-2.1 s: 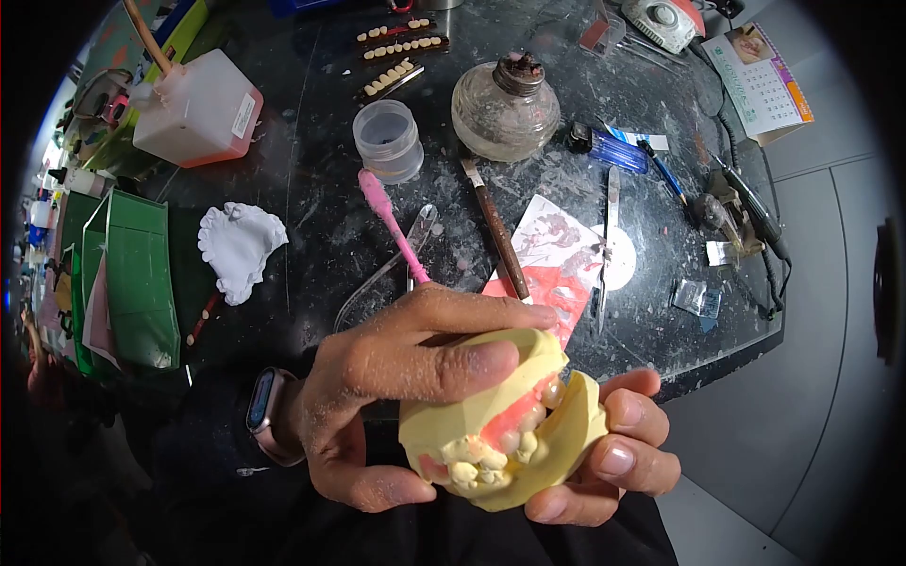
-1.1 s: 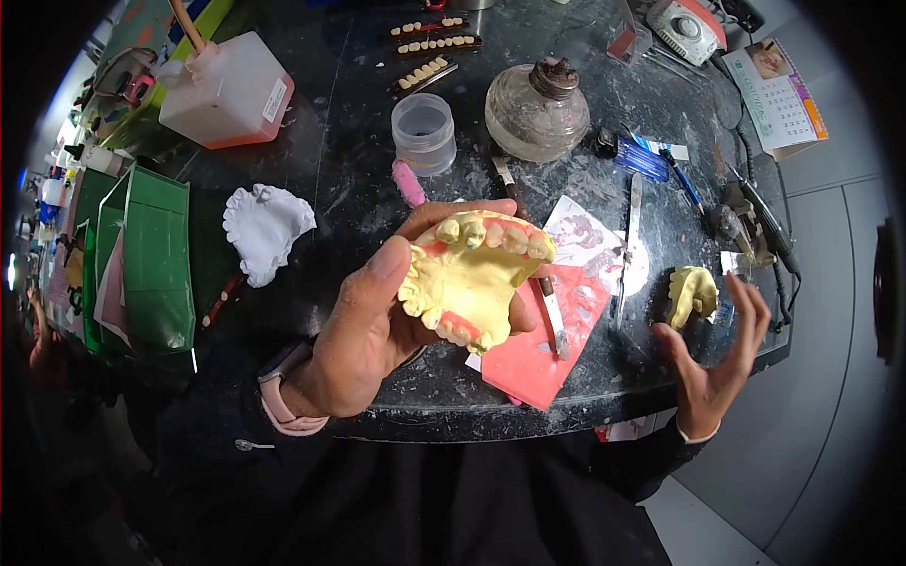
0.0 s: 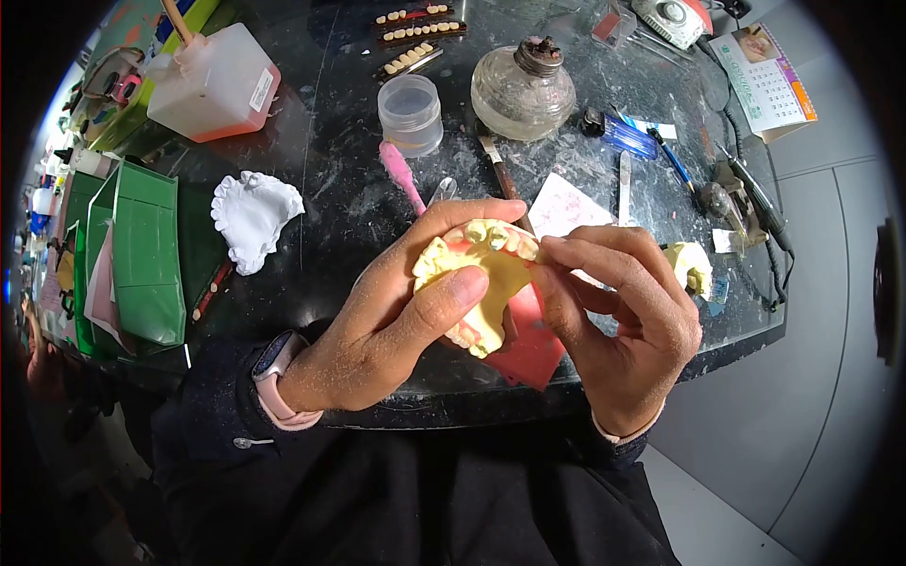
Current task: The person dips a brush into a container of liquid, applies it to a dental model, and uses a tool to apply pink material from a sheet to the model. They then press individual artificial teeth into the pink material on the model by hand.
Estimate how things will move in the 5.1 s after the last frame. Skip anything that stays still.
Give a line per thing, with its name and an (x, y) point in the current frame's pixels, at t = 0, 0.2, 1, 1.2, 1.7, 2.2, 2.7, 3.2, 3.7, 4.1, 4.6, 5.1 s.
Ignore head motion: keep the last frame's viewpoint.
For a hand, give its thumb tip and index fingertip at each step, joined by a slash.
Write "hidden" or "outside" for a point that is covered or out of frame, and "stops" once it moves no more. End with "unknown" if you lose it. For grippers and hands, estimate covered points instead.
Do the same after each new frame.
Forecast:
yellow dental model with pink wax: (477, 280) (477, 281) (463, 289) (459, 316) (453, 325) (454, 324) (453, 308) (455, 301) (458, 298) (459, 298) (439, 284) (436, 284)
artificial molar tooth: hidden hidden hidden (525, 350) (512, 360) (510, 359) (529, 320) (529, 279) (529, 277) (530, 278) (507, 296) (503, 300)
left hand: (483, 273)/(507, 208) (483, 273)/(508, 203) (489, 334)/(509, 234) (495, 346)/(507, 287) (494, 359)/(493, 305) (497, 375)/(488, 310) (490, 344)/(492, 258) (483, 332)/(480, 224) (483, 332)/(483, 225) (482, 325)/(475, 221) (463, 308)/(451, 214) (455, 305)/(446, 216)

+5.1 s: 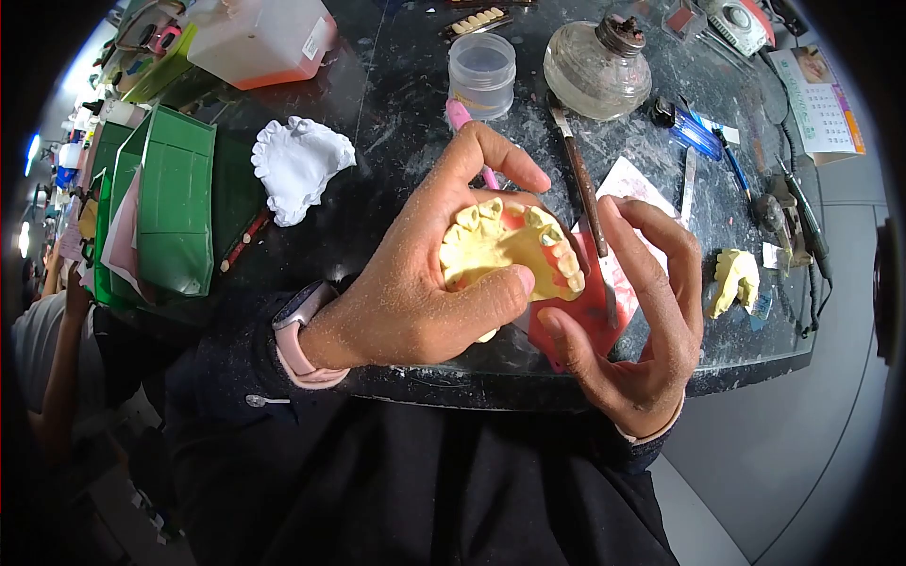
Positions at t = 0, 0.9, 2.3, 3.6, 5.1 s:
yellow dental model with pink wax: (505, 255) (506, 251) (521, 291) (524, 289) (514, 265)
artificial molar tooth: (576, 282) (576, 280) (582, 335) (581, 334) (585, 267)
left hand: (524, 280)/(522, 183) (524, 282)/(531, 186) (557, 354)/(553, 254) (567, 355)/(561, 255) (547, 280)/(548, 213)
right hand: (543, 323)/(601, 207) (549, 316)/(601, 209) (602, 302)/(626, 223) (595, 295)/(621, 224) (581, 282)/(597, 257)

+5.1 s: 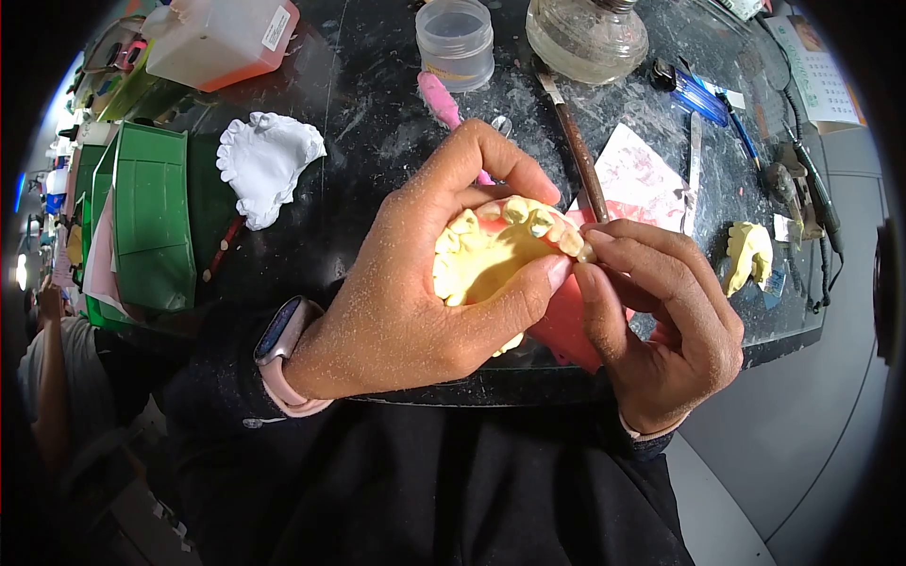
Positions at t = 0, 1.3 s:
right hand: (583, 269)/(600, 240) (601, 267)/(612, 240)

